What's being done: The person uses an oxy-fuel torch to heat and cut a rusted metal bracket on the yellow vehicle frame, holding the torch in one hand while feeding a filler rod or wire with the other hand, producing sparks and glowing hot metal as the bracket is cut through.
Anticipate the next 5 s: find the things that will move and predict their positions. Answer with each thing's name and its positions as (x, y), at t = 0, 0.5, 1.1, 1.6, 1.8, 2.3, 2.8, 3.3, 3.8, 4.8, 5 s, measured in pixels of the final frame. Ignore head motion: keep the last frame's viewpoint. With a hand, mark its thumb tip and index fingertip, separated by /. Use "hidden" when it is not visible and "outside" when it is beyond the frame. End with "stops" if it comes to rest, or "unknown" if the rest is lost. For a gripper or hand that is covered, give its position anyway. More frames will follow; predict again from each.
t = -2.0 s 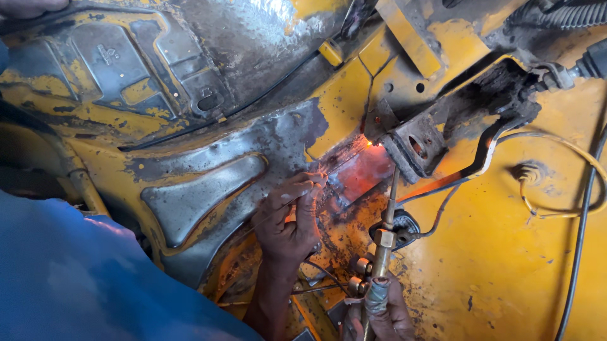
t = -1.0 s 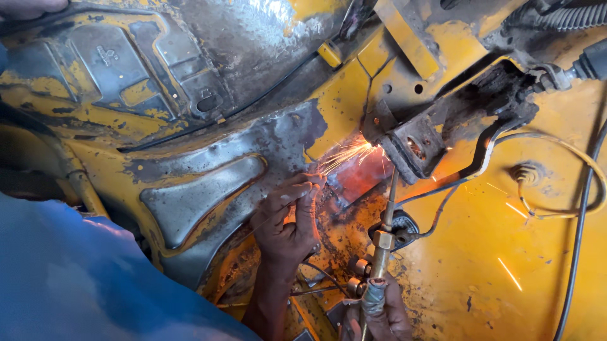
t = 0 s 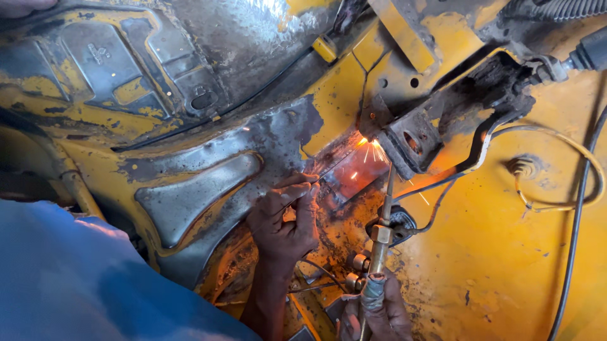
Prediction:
left hand: (313, 190)/(305, 190) (310, 190)/(302, 192) (313, 190)/(301, 193) (310, 189)/(301, 190) (311, 189)/(303, 190) (311, 188)/(303, 191) (313, 190)/(303, 192) (314, 190)/(307, 191) (313, 191)/(307, 190) (303, 189)/(289, 188) (302, 190)/(289, 189)

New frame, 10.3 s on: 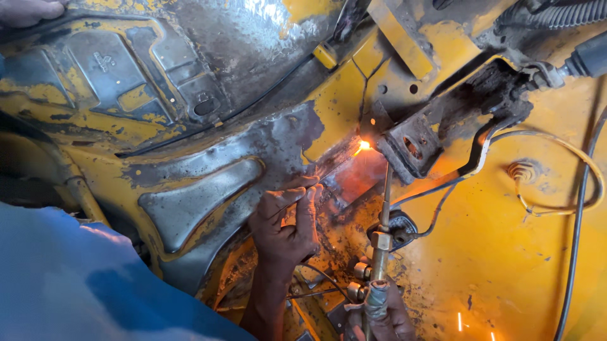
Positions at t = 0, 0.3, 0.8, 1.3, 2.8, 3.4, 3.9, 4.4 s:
brass oxy-fuel torch: (381, 241) (384, 241) (383, 241) (383, 241) (382, 242) (379, 243) (376, 243) (351, 246)
right hand: (376, 301)/(373, 265) (377, 301)/(373, 265) (376, 302)/(372, 266) (376, 303)/(371, 269) (374, 301)/(372, 265) (374, 303)/(371, 265) (373, 302)/(369, 267) (347, 276)/(337, 267)

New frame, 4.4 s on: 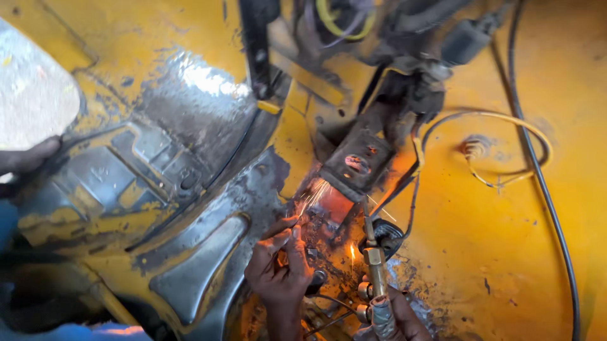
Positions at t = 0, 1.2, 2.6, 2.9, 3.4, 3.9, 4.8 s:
left hand: (298, 233)/(290, 237) (298, 233)/(295, 236) (301, 232)/(299, 230) stops
right hand: (379, 287)/(368, 280) (381, 314)/(376, 283) (393, 290)/(377, 275) (393, 301)/(380, 281) (393, 310)/(380, 281) (392, 305)/(382, 278) (393, 301)/(377, 276)

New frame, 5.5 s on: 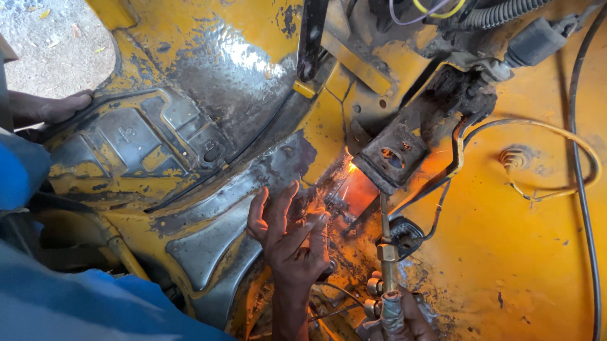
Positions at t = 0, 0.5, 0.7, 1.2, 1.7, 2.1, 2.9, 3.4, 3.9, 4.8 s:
left hand: (323, 218)/(321, 217) (323, 217)/(322, 217) (324, 218)/(321, 216) (325, 218)/(322, 217) (326, 217)/(322, 217) (326, 216)/(322, 217) (322, 218)/(321, 215) (294, 222)/(287, 217) stops
right hand: (395, 295)/(381, 275) (391, 307)/(384, 278) (391, 308)/(382, 280) (393, 302)/(382, 277) (397, 311)/(389, 283) (393, 312)/(383, 280) (392, 313)/(386, 282) (405, 319)/(386, 280) (394, 304)/(378, 276) (395, 310)/(383, 283)

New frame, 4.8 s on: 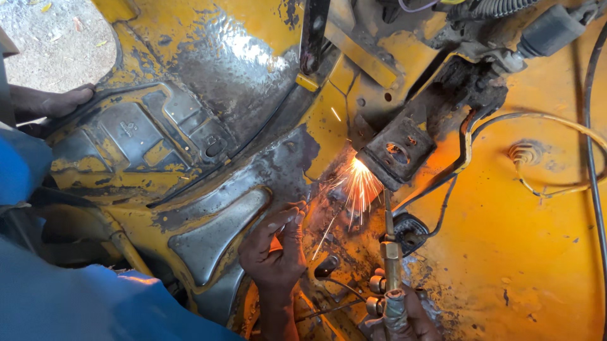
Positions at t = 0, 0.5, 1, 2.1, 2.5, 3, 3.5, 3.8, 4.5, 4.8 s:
right hand: (398, 306)/(386, 279) (402, 310)/(390, 280) (396, 287)/(380, 276) (404, 312)/(387, 279) (402, 309)/(387, 278) (397, 308)/(389, 282) (390, 271)/(373, 264) (393, 272)/(374, 265) stops

